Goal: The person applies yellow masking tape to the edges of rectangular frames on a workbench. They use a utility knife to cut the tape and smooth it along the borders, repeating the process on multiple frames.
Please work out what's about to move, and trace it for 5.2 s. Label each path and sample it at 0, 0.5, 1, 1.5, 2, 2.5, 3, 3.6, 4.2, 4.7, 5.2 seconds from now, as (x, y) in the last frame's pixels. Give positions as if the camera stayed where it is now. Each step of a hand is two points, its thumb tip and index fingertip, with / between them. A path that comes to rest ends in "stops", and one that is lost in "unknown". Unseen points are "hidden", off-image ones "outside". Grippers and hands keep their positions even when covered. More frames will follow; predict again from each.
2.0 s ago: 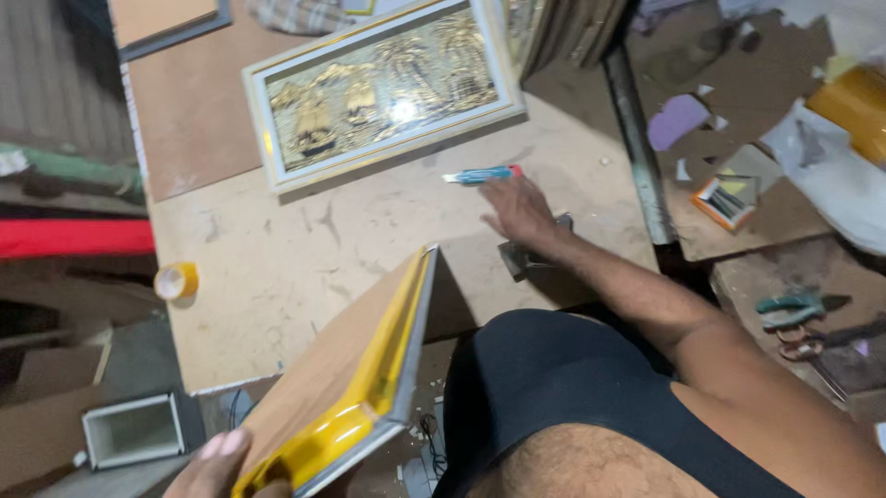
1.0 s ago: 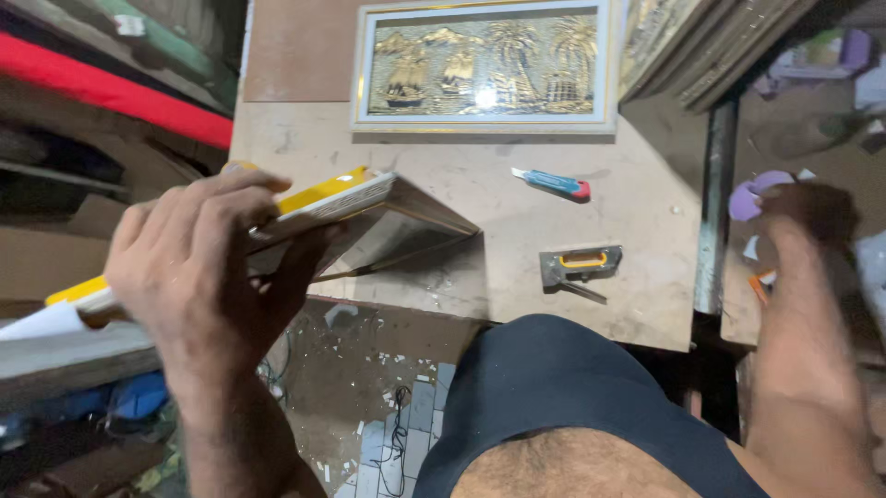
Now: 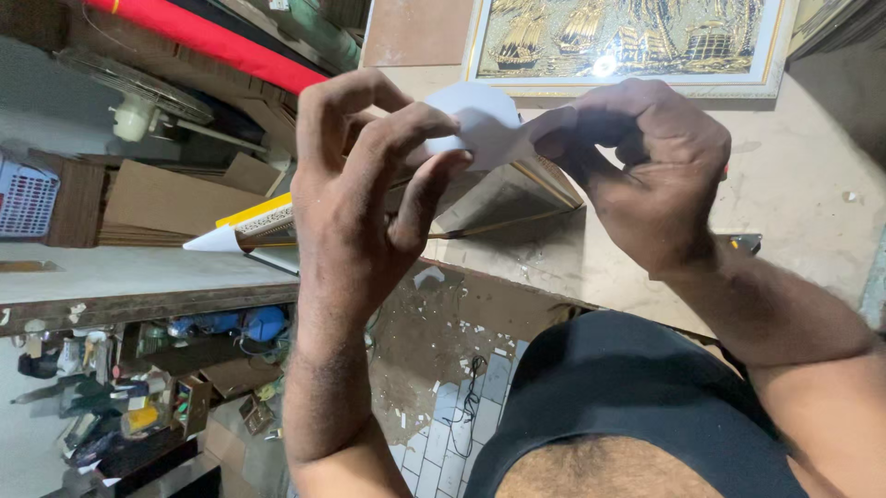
yellow-taped picture frame with white corners: (450, 201) (422, 260) (441, 290) (446, 228) (460, 237) (467, 245) (463, 241) (462, 216) (443, 247) outside outside
metal staple gun with orange grip: (741, 245) (741, 245) (741, 245) (741, 245) (675, 252) (621, 272) (625, 269) (694, 256) stops
pale paper corner piece: (491, 127) (520, 290) (523, 359) (552, 263) (551, 259) (549, 255) (552, 259) (575, 263) hidden hidden hidden
left hand: (460, 153)/(433, 120) (495, 317)/(480, 293) (454, 414)/(472, 340) (547, 299)/(557, 260) (589, 272)/(577, 256) (587, 276)/(579, 256) (585, 276)/(581, 254) (437, 259)/(443, 254) (418, 262)/(428, 265) (486, 484)/(497, 481) outside
right hand: (546, 133)/(573, 109) (499, 332)/(529, 277) (570, 390)/(583, 350) (600, 273)/(591, 266) (657, 280)/(671, 244) (616, 282)/(635, 272) (604, 279)/(629, 276) (624, 359)/(645, 355) outside outside outside

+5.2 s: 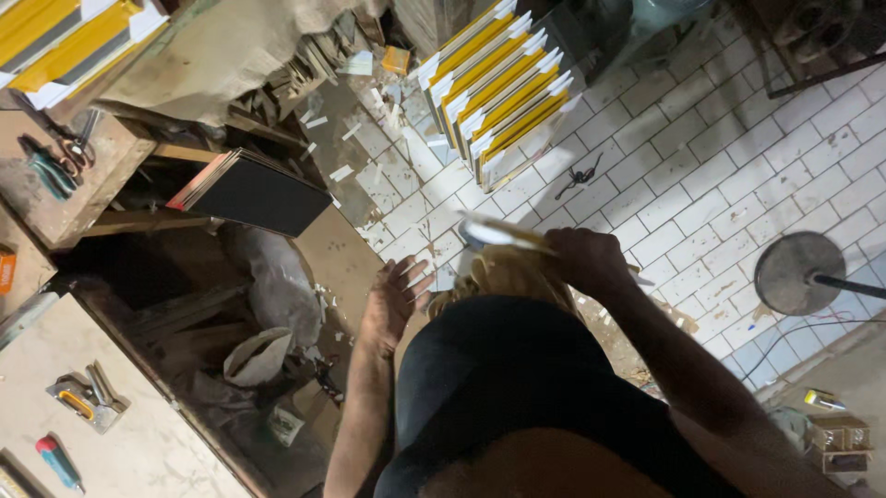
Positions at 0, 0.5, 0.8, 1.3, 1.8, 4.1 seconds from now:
yellow-taped picture frame with white corners: (533, 243) (579, 171) (550, 131) (526, 112) stops
left hand: (390, 267)/(412, 262) (367, 366)/(376, 363) (400, 410)/(405, 417) (401, 397)/(401, 392) (393, 413)/(395, 407) outside
right hand: (538, 259)/(551, 245) (580, 160)/(595, 172) (538, 125)/(555, 138) (486, 128)/(496, 129) (383, 270)/(385, 266) unknown

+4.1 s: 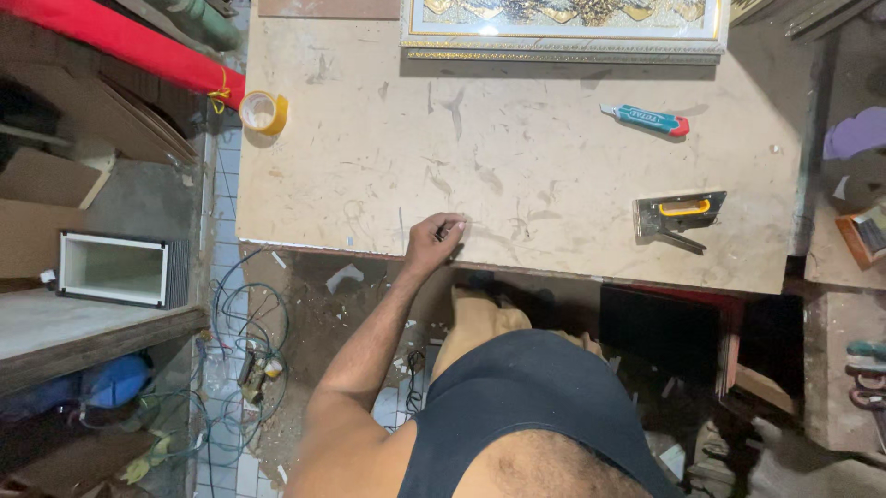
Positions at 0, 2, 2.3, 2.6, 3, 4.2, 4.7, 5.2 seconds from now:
gray-edged picture frame with brown backing: hidden hidden (704, 183) (458, 192) (457, 188) (469, 196) stops
yellow tape roll: (263, 112) (263, 112) (263, 112) (263, 112) (263, 112) (532, 262) (550, 307) (554, 289)
left hand: (460, 228)/(460, 222) (631, 230)/(628, 202) (441, 187)/(424, 168) (331, 204)/(323, 200) (303, 157)/(272, 138) (555, 253)/(535, 237) (561, 297)/(547, 293) (555, 272)/(547, 276)

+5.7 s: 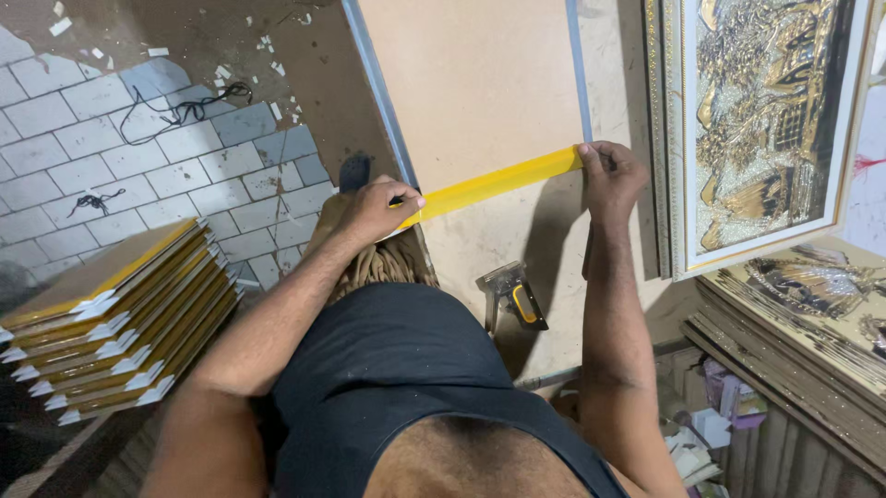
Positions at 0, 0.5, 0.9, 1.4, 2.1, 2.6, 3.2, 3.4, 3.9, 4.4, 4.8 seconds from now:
gray-edged picture frame with brown backing: (473, 69) (473, 69) (473, 69) (473, 69) (473, 69) (473, 69) (473, 69) (473, 69) (473, 69) (473, 69) outside
yellow tape roll: (401, 214) (403, 209) (401, 208) (392, 208) (391, 203) (388, 203) (404, 151) (412, 151) (397, 158) (399, 160) (430, 170)
teal and red utility knife: (603, 240) (603, 240) (603, 240) (588, 227) (419, 222) (449, 227) (478, 88) stops
left hand: (419, 204)/(414, 199) (422, 199)/(416, 197) (419, 197)/(413, 195) (408, 199)/(406, 196) (402, 196)/(404, 193) (396, 196)/(397, 191) (444, 202)/(429, 165) (448, 200)/(439, 164) (411, 207)/(424, 176) (411, 206)/(426, 176) (439, 194)/(448, 158)
right hand: (583, 148)/(588, 147) (582, 151)/(615, 135) (463, 220)/(498, 163) (575, 233)/(594, 228) (416, 238)/(432, 234) (439, 242)/(459, 238) (453, 199)/(436, 177) (465, 196)/(452, 174) (517, 179)/(521, 155) (593, 150)/(595, 137) (493, 188)/(511, 171)

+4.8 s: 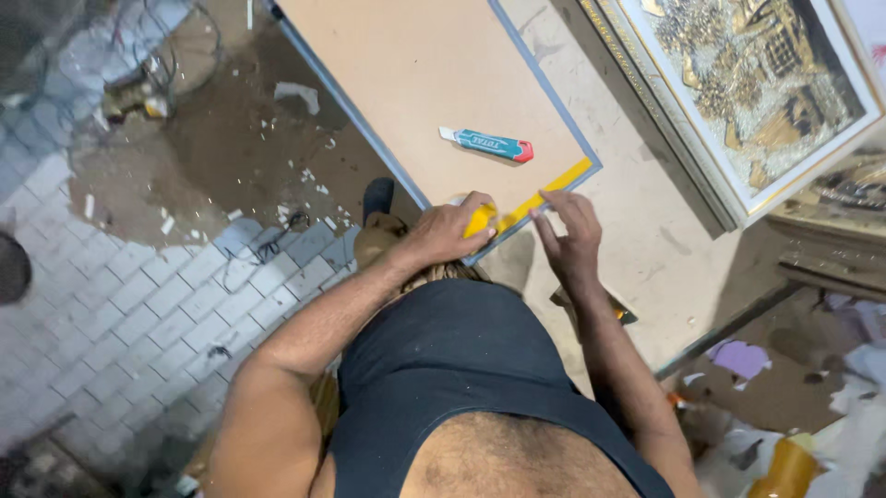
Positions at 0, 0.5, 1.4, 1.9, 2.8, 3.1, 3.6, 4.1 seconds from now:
yellow tape roll: (478, 220) (436, 175) outside outside outside outside outside (264, 27)
teal and red utility knife: (489, 144) (489, 144) (489, 144) (489, 144) (489, 144) (489, 144) (489, 144) (408, 89)
left hand: (492, 236)/(488, 205) (434, 190)/(476, 157) outside outside outside outside outside (275, 37)/(272, 32)
right hand: (535, 214)/(543, 195) (454, 190)/(463, 187) (470, 253)/(473, 256) (474, 259)/(478, 262) (457, 228)/(473, 230) (215, 30)/outside (456, 229)/(506, 251) (396, 91)/(399, 102)

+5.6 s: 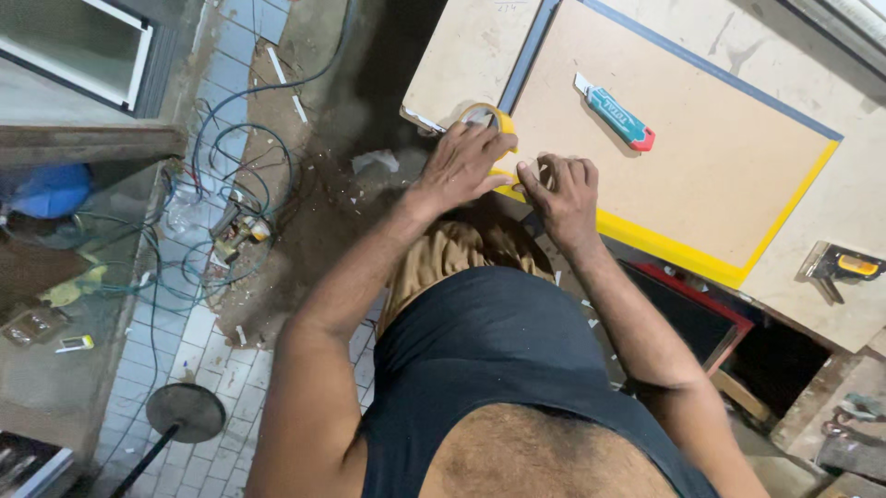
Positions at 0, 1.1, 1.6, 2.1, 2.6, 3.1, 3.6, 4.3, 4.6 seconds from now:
yellow tape roll: (486, 125) (496, 143) (497, 143) (497, 140) (501, 146) (555, 195) (478, 194) (480, 161) (481, 161)
left hand: (510, 180)/(512, 139) (493, 178)/(513, 166) (499, 185)/(518, 155) (499, 183)/(515, 153) (517, 174)/(522, 137) (577, 193)/(571, 168) (493, 193)/(478, 183) (492, 154)/(487, 162) (490, 150)/(488, 163)
right hand: (522, 190)/(518, 167) (733, 272)/(735, 261) (540, 200)/(545, 183) (749, 280)/(756, 270) (701, 243)/(719, 231) (581, 192)/(588, 180) (607, 9)/(617, 11) outside outside

